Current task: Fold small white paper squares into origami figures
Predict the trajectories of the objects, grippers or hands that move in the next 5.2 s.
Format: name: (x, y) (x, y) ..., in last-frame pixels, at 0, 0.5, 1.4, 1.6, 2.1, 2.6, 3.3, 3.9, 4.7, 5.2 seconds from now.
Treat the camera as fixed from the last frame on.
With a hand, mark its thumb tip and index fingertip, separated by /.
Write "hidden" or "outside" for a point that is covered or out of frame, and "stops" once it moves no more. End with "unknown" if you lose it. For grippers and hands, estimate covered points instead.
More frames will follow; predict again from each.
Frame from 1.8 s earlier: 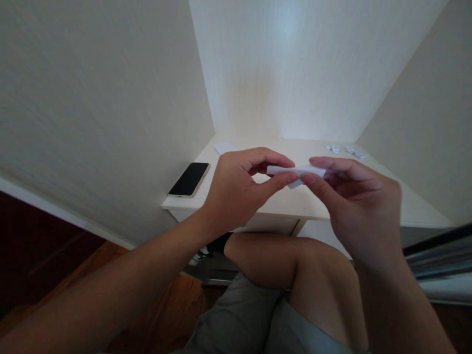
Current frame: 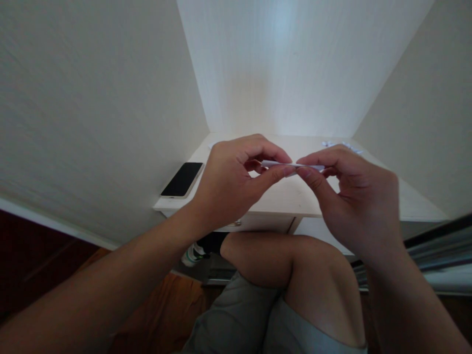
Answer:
folded white paper square: (294, 166) (295, 166) (292, 171) (290, 170) (279, 178) (283, 188) (261, 181) hidden outside (268, 324)
left hand: (302, 173)/(292, 171) (302, 172)/(292, 173) (287, 169)/(286, 175) (284, 167)/(286, 175) (267, 174)/(264, 179) (281, 183)/(280, 188) (255, 174)/(251, 182) unknown
right hand: (302, 170)/(294, 170) (300, 170)/(295, 172) (304, 173)/(297, 180) (299, 174)/(294, 176) (302, 177)/(296, 184) (289, 185)/(285, 190) unknown

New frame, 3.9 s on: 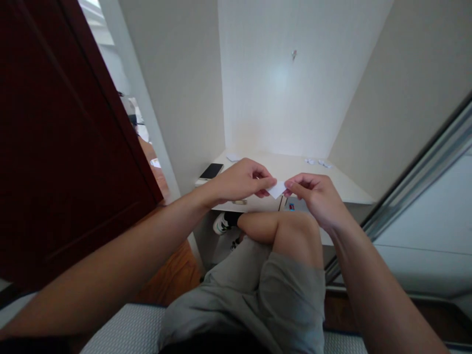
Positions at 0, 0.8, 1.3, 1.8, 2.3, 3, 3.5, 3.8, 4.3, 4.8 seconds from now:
folded white paper square: (277, 189) (266, 180) (260, 175) (263, 163) (261, 171) (254, 170) (253, 172) (255, 169) (261, 168) (268, 166)
left hand: (277, 185)/(276, 192) (271, 185)/(276, 185) (261, 178)/(260, 175) (265, 165)/(262, 154) (262, 169)/(260, 162) (254, 170)/(250, 168) (253, 173)/(250, 168) (257, 175)/(253, 168) (264, 171)/(260, 165) (268, 171)/(270, 164)
right hand: (285, 182)/(285, 190) (274, 176)/(276, 171) (263, 177)/(264, 172) (266, 169)/(263, 164) (263, 169)/(261, 171) (257, 171)/(253, 174) (256, 172)/(252, 176) (259, 176)/(256, 170) (265, 173)/(264, 170) (270, 175)/(270, 165)

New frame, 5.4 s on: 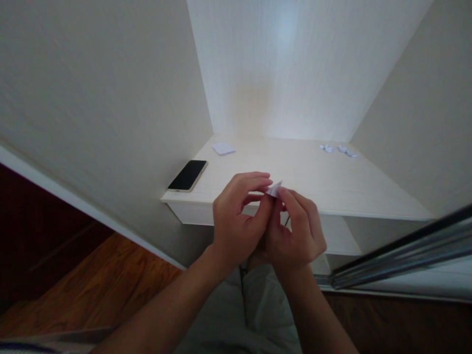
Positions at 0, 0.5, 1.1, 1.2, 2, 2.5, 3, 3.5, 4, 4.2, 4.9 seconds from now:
folded white paper square: (274, 190) (276, 204) (268, 211) (268, 213) (250, 232) (239, 224) (257, 207) (251, 215) (247, 229) (253, 239) (253, 242)
left hand: (271, 195)/(275, 186) (270, 211)/(279, 199) (271, 220)/(272, 211) (269, 222)/(271, 212) (248, 234)/(252, 231) (241, 222)/(240, 218) (248, 218)/(261, 214) (248, 230)/(255, 226) unknown
right hand: (276, 201)/(279, 190) (282, 212)/(278, 202) (277, 217)/(269, 206) (277, 218)/(268, 208) (267, 233)/(252, 232) (247, 228)/(239, 219) (266, 213)/(258, 202) (262, 220)/(259, 210) (257, 232)/(253, 228) (260, 235)/(253, 227) (258, 240)/(255, 237)

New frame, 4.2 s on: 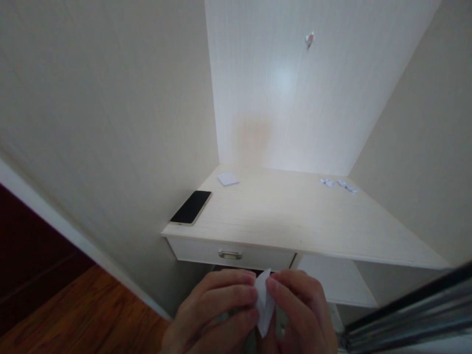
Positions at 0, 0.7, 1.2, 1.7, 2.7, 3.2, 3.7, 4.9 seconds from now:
folded white paper square: (264, 301) (265, 306) (278, 313) (284, 295) (290, 289) (280, 275) (271, 273) (266, 279)
left hand: (249, 319)/(258, 316) (267, 302)/(264, 288) (282, 311)/(285, 271) (277, 297)/(286, 258) (267, 287)/(289, 276) (267, 279)/(280, 281) (259, 278)/(272, 270) (251, 282)/(266, 275)
right hand: (272, 296)/(265, 287) (270, 304)/(268, 301) (280, 307)/(283, 316) (286, 296)/(290, 292) (288, 286)/(287, 280) (287, 282)/(282, 271) (271, 284)/(273, 259) (266, 288)/(267, 264)

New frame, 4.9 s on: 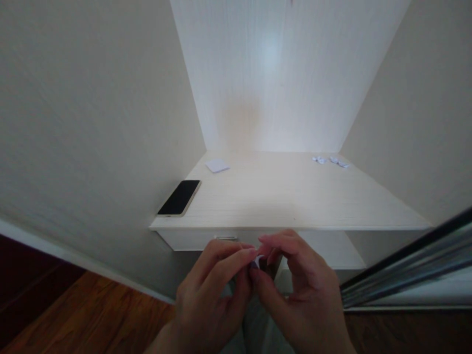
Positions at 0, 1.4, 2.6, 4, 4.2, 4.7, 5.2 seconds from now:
folded white paper square: (258, 262) (233, 324) (249, 344) (255, 286) (254, 285) (250, 296) (251, 287)
left hand: (243, 265)/(258, 258) (243, 312)/(232, 335) (247, 329)/(243, 340) (248, 296)/(253, 297) (247, 294)/(253, 296) (256, 284)/(252, 290) (251, 271)/(251, 285)
right hand: (260, 270)/(257, 246) (234, 327)/(231, 311) (251, 327)/(251, 320) (255, 290)/(253, 300) (254, 288)/(253, 301) (249, 292)/(253, 295) (255, 295)/(264, 282)

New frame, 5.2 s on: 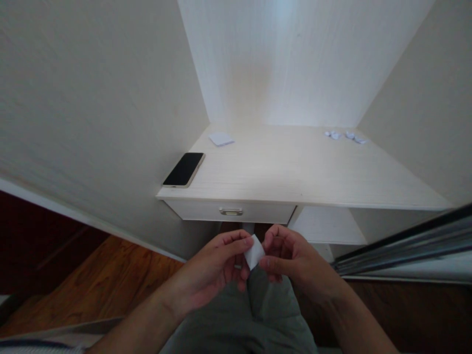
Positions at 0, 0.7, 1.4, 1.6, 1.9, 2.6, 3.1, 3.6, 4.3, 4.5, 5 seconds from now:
folded white paper square: (254, 253) (264, 246) (269, 250) (269, 251) (269, 251) (272, 250) (268, 252) (264, 249) (267, 270) stops
left hand: (255, 239)/(255, 251) (267, 256)/(259, 234) (274, 264)/(267, 241) (271, 263)/(266, 241) (272, 263)/(267, 241) (274, 264)/(270, 239) (270, 263)/(267, 244) (266, 258)/(261, 239) (260, 281)/(265, 271) (262, 281)/(267, 271) (263, 269)/(267, 269)
right hand: (258, 260)/(268, 249) (267, 261)/(270, 246) (270, 270)/(266, 239) (272, 271)/(260, 240) (274, 266)/(260, 238) (276, 266)/(264, 240) (273, 265)/(270, 242) (270, 255)/(270, 241) (265, 284)/(260, 260) (263, 288)/(262, 260) (270, 273)/(265, 270)

